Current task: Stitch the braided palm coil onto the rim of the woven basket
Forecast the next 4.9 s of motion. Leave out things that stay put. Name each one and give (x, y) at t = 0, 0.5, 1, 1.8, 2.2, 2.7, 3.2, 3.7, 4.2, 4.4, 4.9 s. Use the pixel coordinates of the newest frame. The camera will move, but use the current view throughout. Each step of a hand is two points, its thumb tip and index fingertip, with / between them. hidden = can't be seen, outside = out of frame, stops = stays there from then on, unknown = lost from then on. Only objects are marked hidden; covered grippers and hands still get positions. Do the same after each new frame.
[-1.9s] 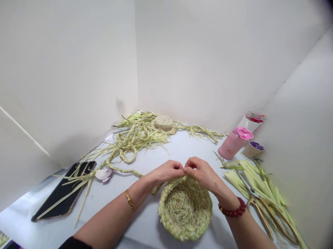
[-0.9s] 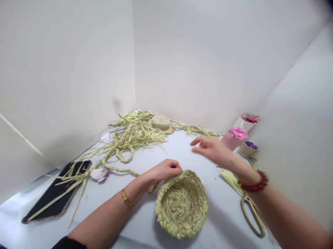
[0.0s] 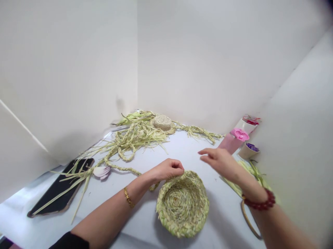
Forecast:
woven palm basket: (183, 204) (183, 205) (183, 204) (180, 198) stops
sewing needle with thread: (186, 163) (187, 165) (209, 142) (205, 162) (203, 174) (190, 175) (185, 176) hidden hidden hidden hidden
right hand: (203, 155)/(200, 154) (189, 162)/(195, 166) (210, 142)/(213, 150) unknown

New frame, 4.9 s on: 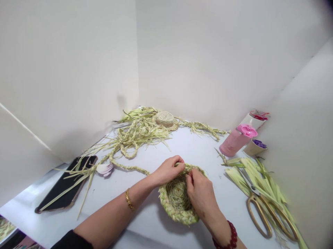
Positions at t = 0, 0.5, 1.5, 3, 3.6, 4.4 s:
sewing needle with thread: hidden hidden hidden (186, 166) (183, 161) (282, 115)
right hand: (191, 176)/(190, 182) (191, 177)/(190, 182) (191, 175)/(190, 180) (191, 173)/(191, 180) (184, 160)/(187, 162) (261, 118)/(261, 117)

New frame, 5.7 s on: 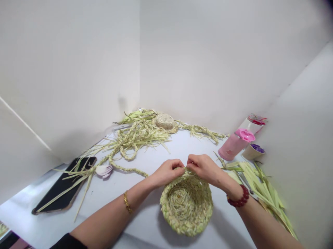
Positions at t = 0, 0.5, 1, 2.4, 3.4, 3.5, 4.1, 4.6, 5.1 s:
right hand: (190, 164)/(190, 166) (211, 156)/(209, 156) (186, 171)/(190, 172) (189, 167)/(184, 169) (190, 173)/(192, 174) (188, 172)/(192, 174) (187, 171)/(191, 173) (194, 172)/(201, 179) (194, 173)/(200, 178)

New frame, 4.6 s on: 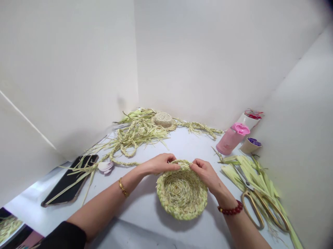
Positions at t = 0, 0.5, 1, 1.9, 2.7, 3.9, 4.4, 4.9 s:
woven palm basket: (182, 190) (183, 191) (181, 193) (180, 191) (177, 194) stops
right hand: (190, 166)/(197, 172) (190, 166)/(196, 171) (188, 166)/(192, 172) (201, 160)/(197, 161) (187, 174)/(185, 179) (186, 173)/(183, 178) (185, 173)/(183, 176) (187, 174)/(185, 180)

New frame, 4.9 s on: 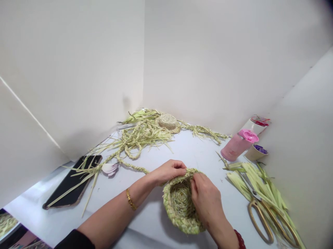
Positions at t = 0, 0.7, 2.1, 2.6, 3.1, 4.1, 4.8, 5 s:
woven palm basket: (186, 201) (187, 202) (190, 202) (188, 196) (192, 204) stops
sewing needle with thread: hidden hidden (184, 165) (184, 162) (205, 143) (244, 108) (192, 161) (191, 164)
right hand: (195, 180)/(193, 186) (194, 178)/(193, 184) (186, 164)/(188, 169) (183, 154)/(186, 156) (238, 100)/(238, 99) (251, 101)/(253, 100) (196, 159)/(197, 163) (227, 121)/(226, 121)

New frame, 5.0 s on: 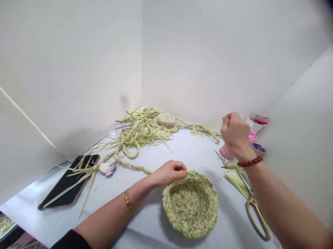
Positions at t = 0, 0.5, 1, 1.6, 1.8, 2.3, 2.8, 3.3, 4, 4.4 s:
woven palm basket: (190, 204) (190, 206) (190, 205) (190, 204) (186, 197) (187, 198) (186, 197) (189, 193) (186, 194) (186, 194)
sewing needle with thread: (189, 163) (188, 169) hidden hidden hidden hidden hidden (211, 165) (188, 173) hidden
left hand: (186, 176)/(187, 178) (186, 175)/(186, 178) (186, 174)/(186, 177) (188, 172)/(186, 173) (188, 168)/(187, 169) (187, 168)/(188, 170) (186, 167)/(188, 169) (186, 163)/(183, 168) (182, 164)/(182, 168) (182, 165)/(180, 168)
right hand: (226, 119)/(225, 120) (191, 171)/(194, 174) (191, 169)/(192, 170) (199, 175)/(206, 182) (197, 176)/(202, 181) (198, 167)/(197, 172) (202, 170)/(203, 175) (212, 164)/(206, 160) (193, 175)/(192, 181) (191, 176)/(189, 180)

